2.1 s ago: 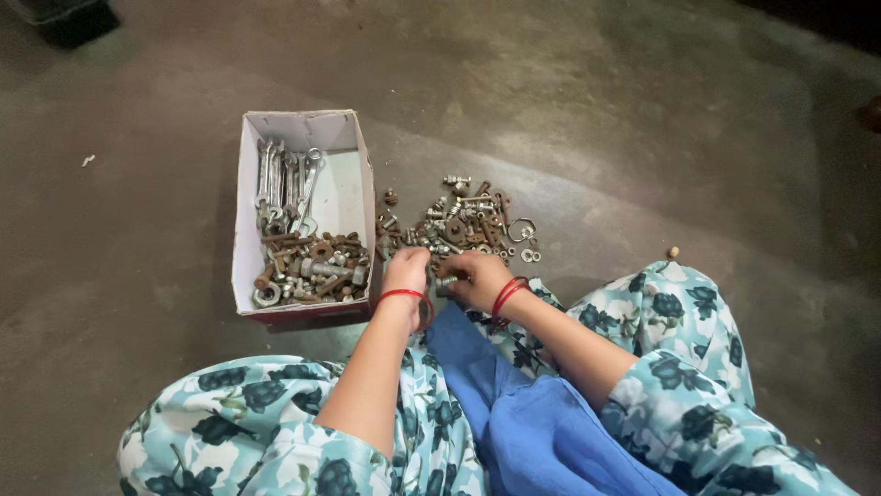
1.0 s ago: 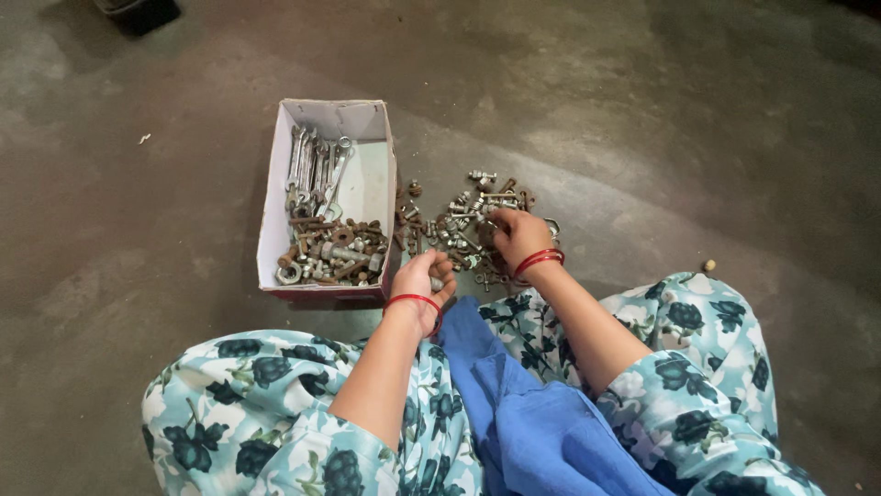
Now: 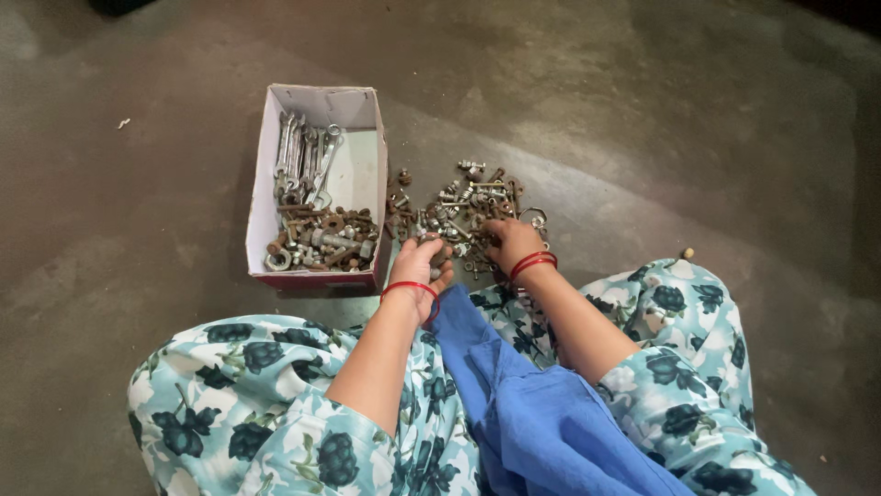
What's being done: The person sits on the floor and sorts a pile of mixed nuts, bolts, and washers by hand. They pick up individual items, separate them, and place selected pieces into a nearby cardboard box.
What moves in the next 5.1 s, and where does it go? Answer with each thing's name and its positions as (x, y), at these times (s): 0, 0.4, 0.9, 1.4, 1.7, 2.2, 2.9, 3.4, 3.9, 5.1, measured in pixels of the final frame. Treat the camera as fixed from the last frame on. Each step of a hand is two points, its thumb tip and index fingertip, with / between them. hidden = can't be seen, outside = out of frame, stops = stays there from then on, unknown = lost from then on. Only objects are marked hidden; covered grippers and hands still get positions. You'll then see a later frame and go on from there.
handful of large nuts and washers: (435, 270) (439, 264) (442, 270) (451, 265) (453, 263) (455, 264) (459, 260) (462, 259) (462, 260) (460, 250)
left hand: (437, 241)/(437, 240) (443, 241)/(442, 245) (443, 240)/(455, 242) (451, 236)/(463, 238) (451, 233)/(461, 241) (457, 237)/(467, 240) (453, 232)/(469, 240) (456, 231)/(469, 241) (459, 234)/(469, 241) (455, 221)/(463, 230)
right hand: (489, 251)/(485, 230) (488, 251)/(484, 238) (495, 255)/(487, 247) (491, 244)/(485, 233) (503, 250)/(503, 238) (496, 244)/(492, 240) (509, 226)/(506, 219) (513, 241)/(512, 226) (500, 241)/(505, 233) (504, 222)/(497, 220)

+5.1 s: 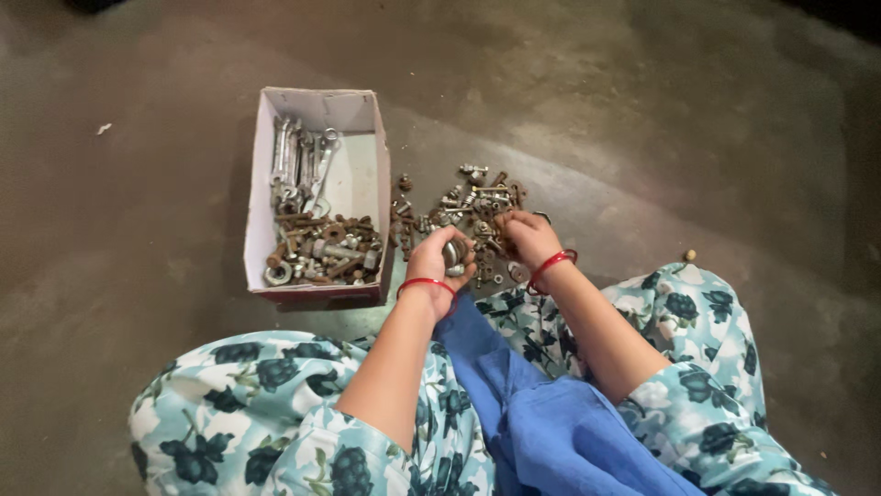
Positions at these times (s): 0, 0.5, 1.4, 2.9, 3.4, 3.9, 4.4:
handful of large nuts and washers: (454, 256) (434, 253) (340, 252) hidden hidden hidden hidden
left hand: (448, 227)/(457, 237) (423, 209)/(439, 216) (322, 259)/(334, 244) (461, 250)/(464, 236) (451, 233)/(465, 240) (439, 229)/(457, 235) (438, 235)/(451, 241)
right hand: (498, 227)/(491, 225) (440, 205)/(414, 217) (358, 261)/(346, 240) (512, 251)/(516, 251) (500, 229)/(495, 210) (509, 202)/(509, 193) (473, 247)/(466, 231)

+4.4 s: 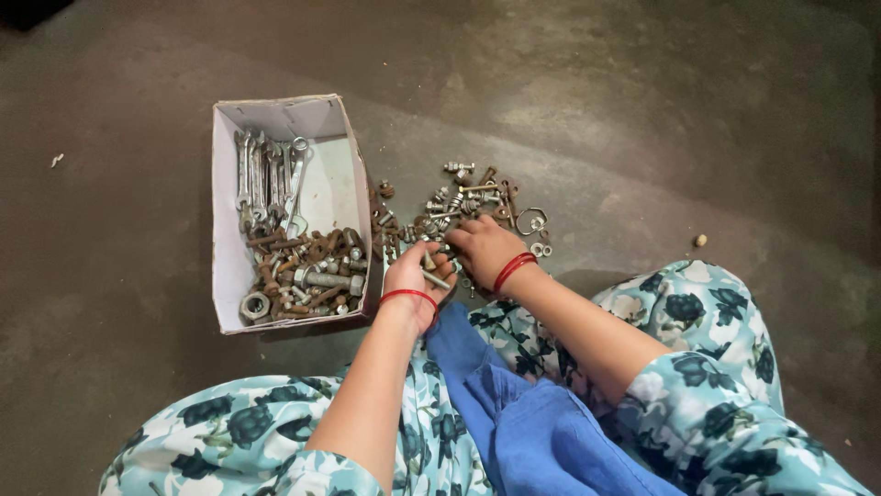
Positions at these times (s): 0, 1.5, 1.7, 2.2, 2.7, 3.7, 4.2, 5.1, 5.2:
left hand: (420, 242)/(435, 247) (420, 240)/(441, 249) (422, 240)/(441, 250) (420, 240)/(438, 248) (402, 236)/(418, 243) (412, 241)/(427, 247) (411, 240)/(426, 248) (422, 239)/(435, 251) (421, 240)/(435, 250)
right hand: (459, 253)/(450, 236) (470, 232)/(461, 225) (481, 235)/(473, 225) (466, 249)/(457, 237) (489, 247)/(486, 240) (462, 242)/(454, 227) (454, 275)/(464, 265) (486, 264)/(486, 251) (487, 262)/(487, 251)

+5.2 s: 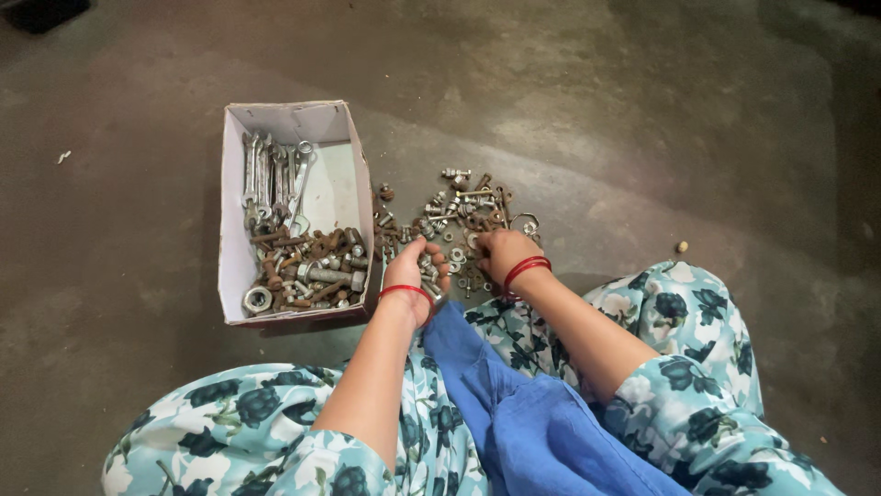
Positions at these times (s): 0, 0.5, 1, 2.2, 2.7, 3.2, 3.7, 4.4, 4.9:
handful of bolts and nuts: (429, 277) (438, 278) (437, 278) (321, 259) hidden hidden hidden hidden hidden
left hand: (420, 239)/(433, 249) (433, 243)/(453, 251) (432, 242)/(446, 251) (289, 209)/(315, 210) (410, 231)/(416, 222) (442, 251)/(447, 244) (446, 246)/(463, 252) (431, 248)/(450, 252) (428, 244)/(445, 249)
right hand: (483, 262)/(484, 252) (471, 247)/(465, 237) (478, 245)/(479, 231) (330, 235)/(308, 232) (494, 235)/(485, 224) (505, 277)/(499, 261) (476, 271)/(469, 257) (471, 272)/(463, 258) (488, 250)/(480, 242)

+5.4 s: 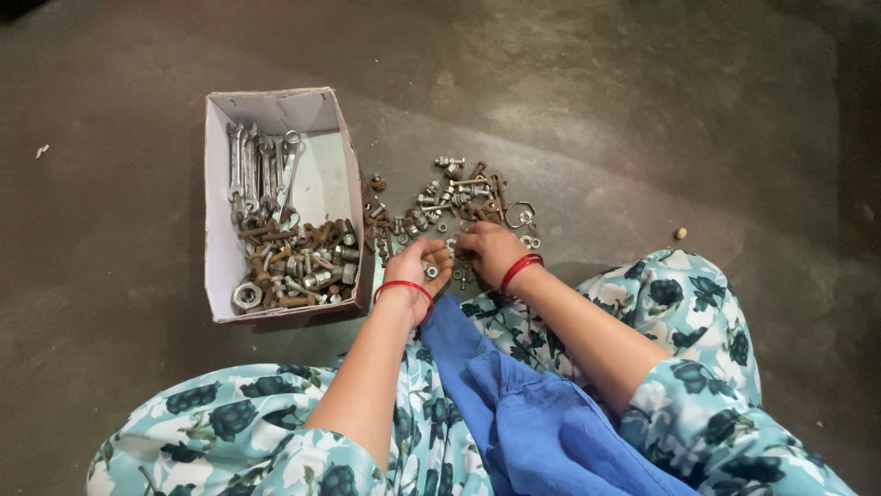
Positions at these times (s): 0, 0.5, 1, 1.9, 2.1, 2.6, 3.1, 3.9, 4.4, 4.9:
right hand: (475, 257)/(459, 245) (460, 255)/(457, 242) (475, 253)/(470, 239) (471, 262)/(466, 245) (464, 256)/(457, 235) (469, 266)/(465, 246) (467, 253)/(460, 240) (459, 262)/(457, 249) (468, 264)/(466, 249) (460, 279)/(449, 264)

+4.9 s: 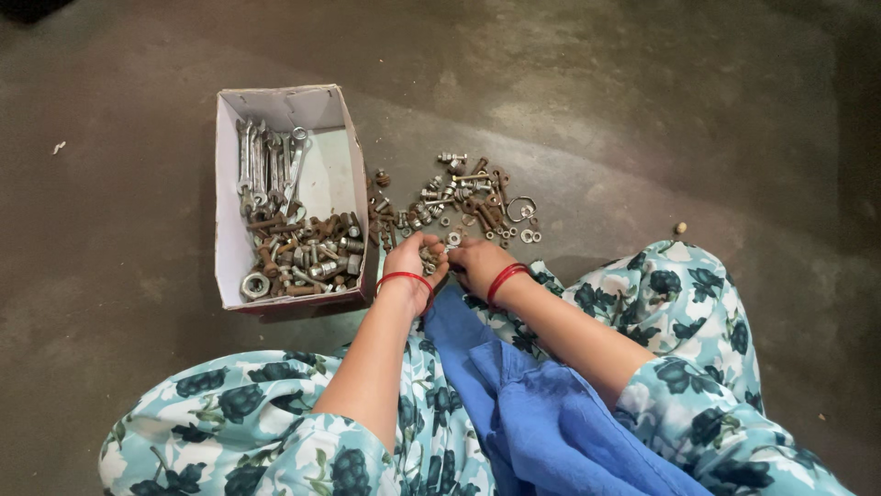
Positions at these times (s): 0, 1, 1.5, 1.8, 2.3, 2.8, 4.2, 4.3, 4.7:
handful of small nuts and washers: (428, 262) (420, 260) (419, 260) (431, 265) (426, 264) (429, 264) (430, 263) (429, 261) (454, 259)
left hand: (418, 234)/(432, 241) (411, 236)/(419, 236) (412, 236)/(420, 238) (419, 237)/(431, 241) (417, 238)/(428, 241) (419, 237)/(433, 242) (420, 239)/(433, 243) (420, 236)/(432, 240) (443, 229)/(454, 225)
right hand: (462, 275)/(451, 260) (475, 247)/(470, 241) (467, 253)/(471, 241) (455, 247)/(449, 234) (464, 249)/(461, 241) (457, 245)/(452, 233) (472, 246)/(471, 233) (467, 241)/(460, 231) (449, 231)/(426, 237)

